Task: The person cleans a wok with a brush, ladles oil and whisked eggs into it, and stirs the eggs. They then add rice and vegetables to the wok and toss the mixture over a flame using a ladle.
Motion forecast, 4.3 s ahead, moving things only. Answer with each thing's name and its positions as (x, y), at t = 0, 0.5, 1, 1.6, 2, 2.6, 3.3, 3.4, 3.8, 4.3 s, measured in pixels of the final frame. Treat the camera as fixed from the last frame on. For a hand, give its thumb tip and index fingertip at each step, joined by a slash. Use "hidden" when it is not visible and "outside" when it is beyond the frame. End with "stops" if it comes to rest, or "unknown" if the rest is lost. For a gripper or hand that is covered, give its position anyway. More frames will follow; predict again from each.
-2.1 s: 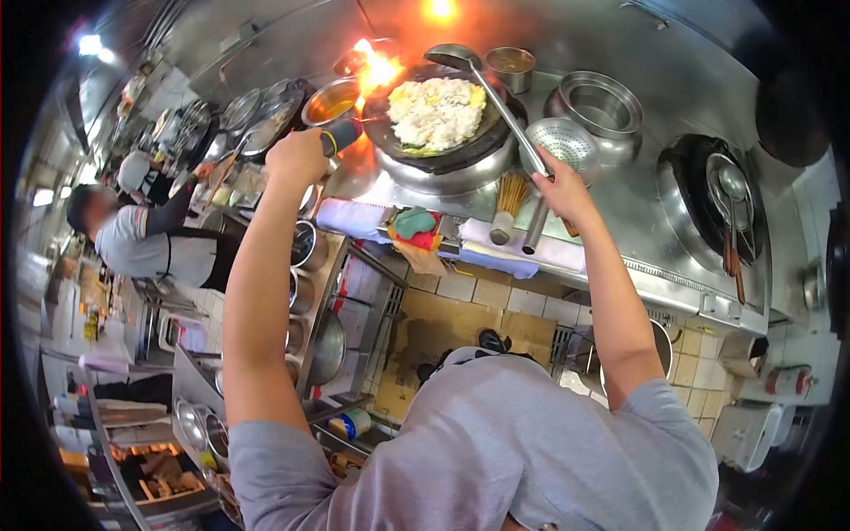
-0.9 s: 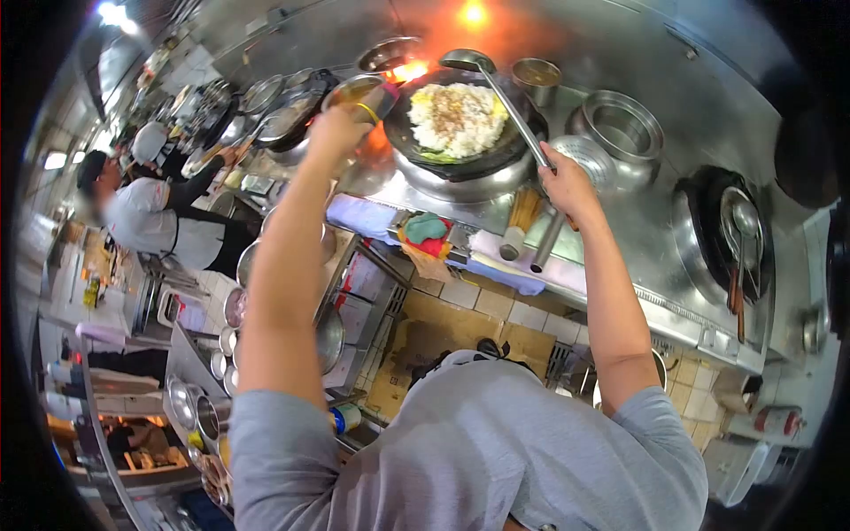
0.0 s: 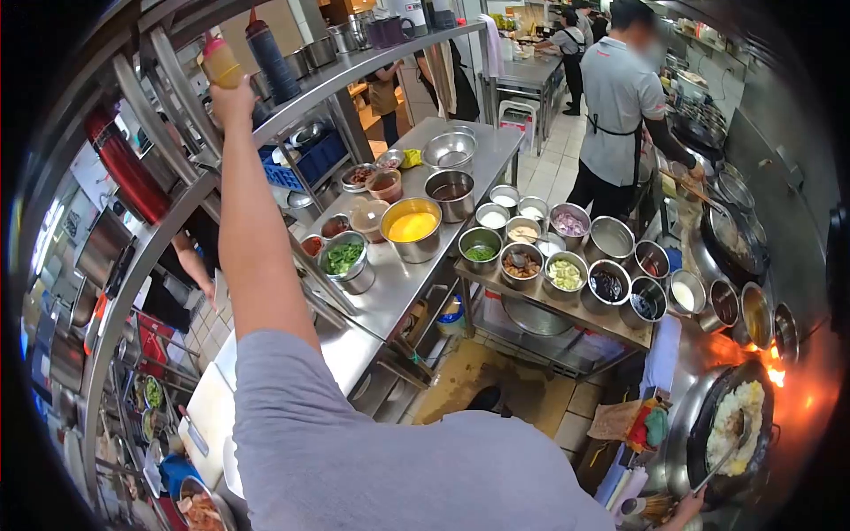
long metal ladle with wooden grip: (719, 465) (717, 465) (718, 463) (721, 457) (718, 465) (711, 474) (747, 458) (746, 433) (714, 453) (713, 451)
green cloth: (656, 426) (656, 426) (652, 438) (673, 369) stops
red and orange pot-holder cloth: (628, 422) (628, 422) (628, 422) (628, 422) (647, 436) (730, 359) (697, 431) stops
left hand: (248, 69)/(223, 78) (542, 159)/(539, 137) (653, 428)/(670, 430) (661, 400)/(685, 399) (655, 422)/(660, 427) (726, 362)/(732, 365) (708, 430)/(708, 422) stops
right hand: (688, 497)/(701, 489) (688, 489)/(703, 482) (686, 490)/(702, 485) (688, 486)/(703, 482) (681, 482)/(693, 486) (675, 486)/(685, 491) (729, 464)/(725, 461) (732, 441)/(730, 440) (681, 483)/(696, 481) (682, 479)/(694, 477)

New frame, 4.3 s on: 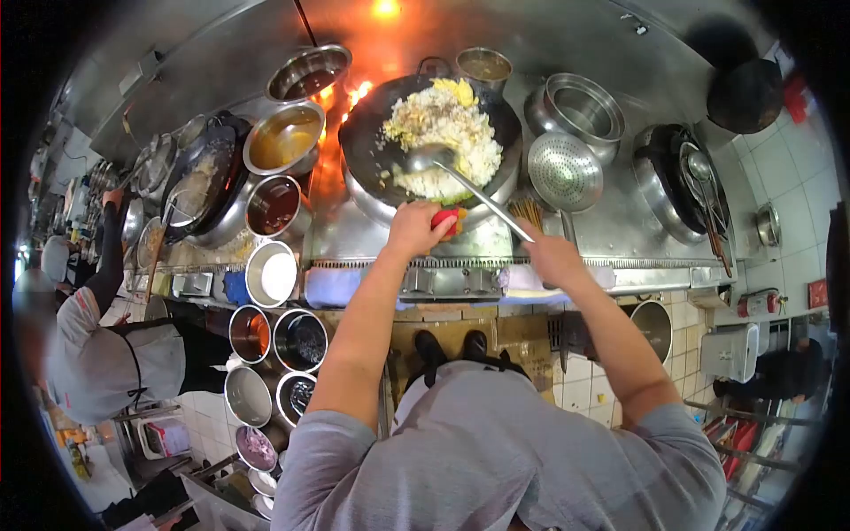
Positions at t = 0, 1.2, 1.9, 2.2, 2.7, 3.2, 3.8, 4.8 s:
long metal ladle with wooden grip: (481, 198) (479, 206) (476, 202) (515, 231) (502, 193) (479, 204) (470, 191) (461, 202)
black wok: (430, 141) (428, 171) (428, 171) (430, 138) (429, 137) (432, 134) (428, 172) (428, 135)
red and orange pot-holder cloth: (448, 220) (469, 281) (464, 281) (449, 220) (448, 222) (452, 219) (465, 282) (452, 217)
left hand: (454, 221)/(438, 218) (471, 278)/(455, 280) (470, 270)/(451, 272) (454, 220)/(438, 221) (452, 220)/(435, 219) (461, 218)/(443, 220) (472, 278)/(454, 279) (457, 222)/(441, 223)
right hand: (526, 244)/(518, 218) (524, 272)/(518, 237) (530, 274)/(515, 241) (572, 286)/(567, 258) (545, 245)/(542, 219) (528, 269)/(523, 233) (522, 262)/(509, 223) (521, 226)/(499, 211)

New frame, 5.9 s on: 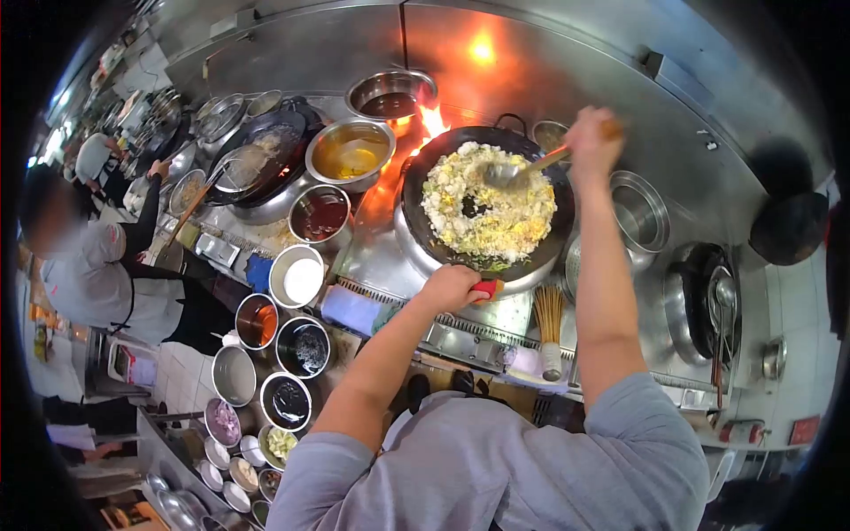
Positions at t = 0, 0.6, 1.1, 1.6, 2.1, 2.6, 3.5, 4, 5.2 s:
long metal ladle with wooden grip: (542, 163) (535, 157) (577, 177) (568, 180) (534, 206) (544, 247) (510, 275) (510, 274) (504, 261)
black wok: (487, 199) (490, 201) (491, 204) (494, 204) (465, 259) (470, 247) (473, 240) (473, 237) (473, 233)
red and orange pot-holder cloth: (486, 289) (487, 291) (484, 290) (483, 292) (508, 326) (498, 324) (489, 330) (481, 345) (496, 326)
left hand: (488, 294)/(474, 284) (497, 293)/(472, 289) (492, 295)/(473, 284) (486, 295)/(473, 288) (514, 324)/(486, 317) (505, 331)/(484, 323) (499, 338)/(473, 333) (491, 351)/(471, 347) (502, 330)/(483, 326)
right hand: (579, 98)/(584, 118) (551, 85)/(563, 101) (583, 95)/(594, 112) (612, 133)/(611, 149) (600, 75)/(604, 96) (612, 162)/(613, 191) (588, 203)/(591, 226) (579, 220)/(574, 240) (576, 201)/(581, 218)

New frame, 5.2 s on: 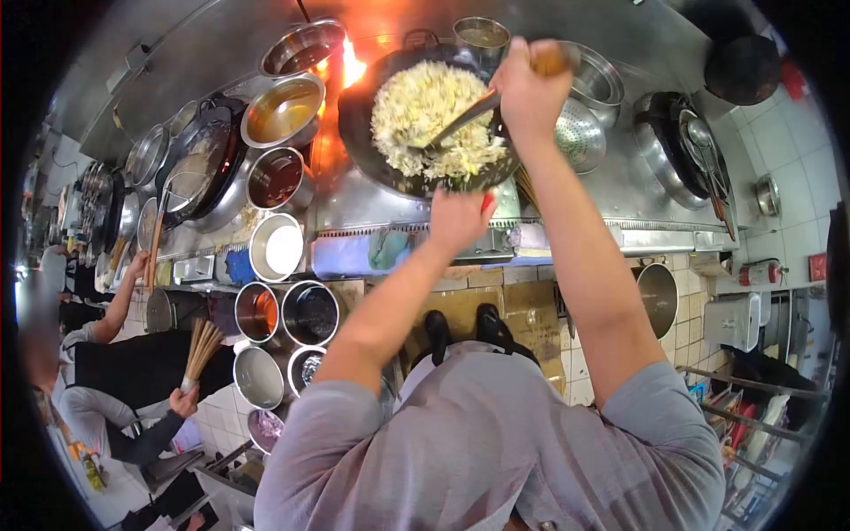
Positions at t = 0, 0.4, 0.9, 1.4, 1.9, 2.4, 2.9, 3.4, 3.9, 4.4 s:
long metal ladle with wooden grip: (471, 113) (487, 107) (471, 90) (448, 65) (464, 58) (473, 36) (464, 36) (455, 29) (522, 44) (497, 37)
black wok: (430, 122) (438, 118) (428, 116) (424, 105) (429, 97) stops
red and orange pot-holder cloth: (489, 203) (494, 193) (487, 204) (470, 175) stops
left hand: (497, 205)/(476, 209) (500, 194)/(482, 198) (495, 206)/(479, 211) (469, 170)/(455, 164) (472, 180)/(452, 179) stops
right hand: (518, 34)/(530, 49) (539, 23)/(550, 40) (520, 12)/(527, 34) outside (462, 6)/(480, 22) outside outside outside outside outside

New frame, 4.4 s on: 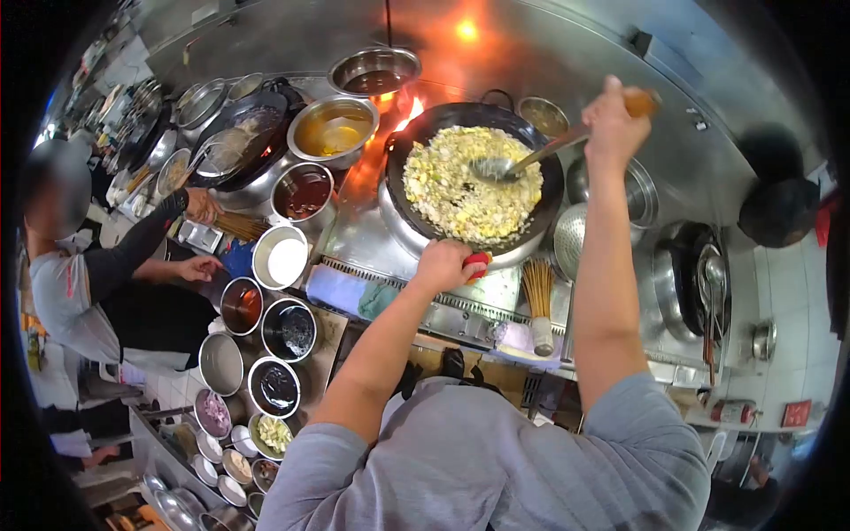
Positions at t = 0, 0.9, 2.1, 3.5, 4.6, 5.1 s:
long metal ladle with wooden grip: (550, 149) (489, 142) (491, 179) (536, 171) (564, 152) (542, 161)
black wok: (473, 178) (469, 181) (462, 183) (473, 179) (481, 176) (491, 185)
right hand: (590, 85)/(591, 108) (518, 61)/(534, 78) (517, 132)/(521, 150) (559, 81)/(567, 96) (604, 55)/(607, 71) (580, 97)/(586, 117)

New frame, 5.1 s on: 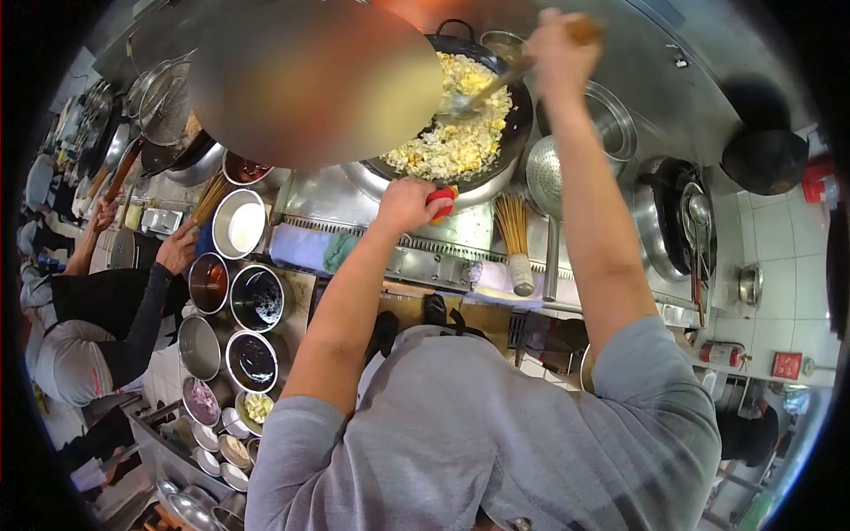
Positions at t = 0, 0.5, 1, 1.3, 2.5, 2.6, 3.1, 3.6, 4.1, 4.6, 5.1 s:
long metal ladle with wooden grip: (503, 82) (482, 96) (501, 82) (495, 108) (467, 142) (492, 162) (515, 165) (465, 151) (452, 149) (457, 151) (469, 157)
black wok: (452, 117) (431, 110) (431, 104) (424, 138) (418, 159) (407, 178) (407, 162) (416, 147) (415, 137) (417, 154) (415, 179)
red and orange pot-holder cloth: (441, 202) (441, 202) (439, 203) (458, 222) (438, 273) (436, 299) (458, 247) (457, 226) (449, 235) (442, 260) (437, 288)
left hand: (451, 203)/(429, 201) (449, 204)/(429, 201) (439, 203)/(422, 200) (464, 224)/(443, 223) (441, 282)/(424, 276) (454, 285)/(437, 270) (467, 240)/(435, 237) (467, 220)/(439, 217) (459, 251)/(436, 246) (449, 274)/(428, 271) (445, 293)/(429, 285)
right hand: (544, 13)/(552, 34) (516, 41)/(522, 60) (564, 30)/(562, 48) outside/(577, 9) (537, 53)/(543, 76) (563, 26)/(578, 58) (633, 29)/(643, 72) (560, 43)/(569, 72) (527, 76)/(528, 101) (535, 80)/(538, 101) (548, 66)/(555, 89)

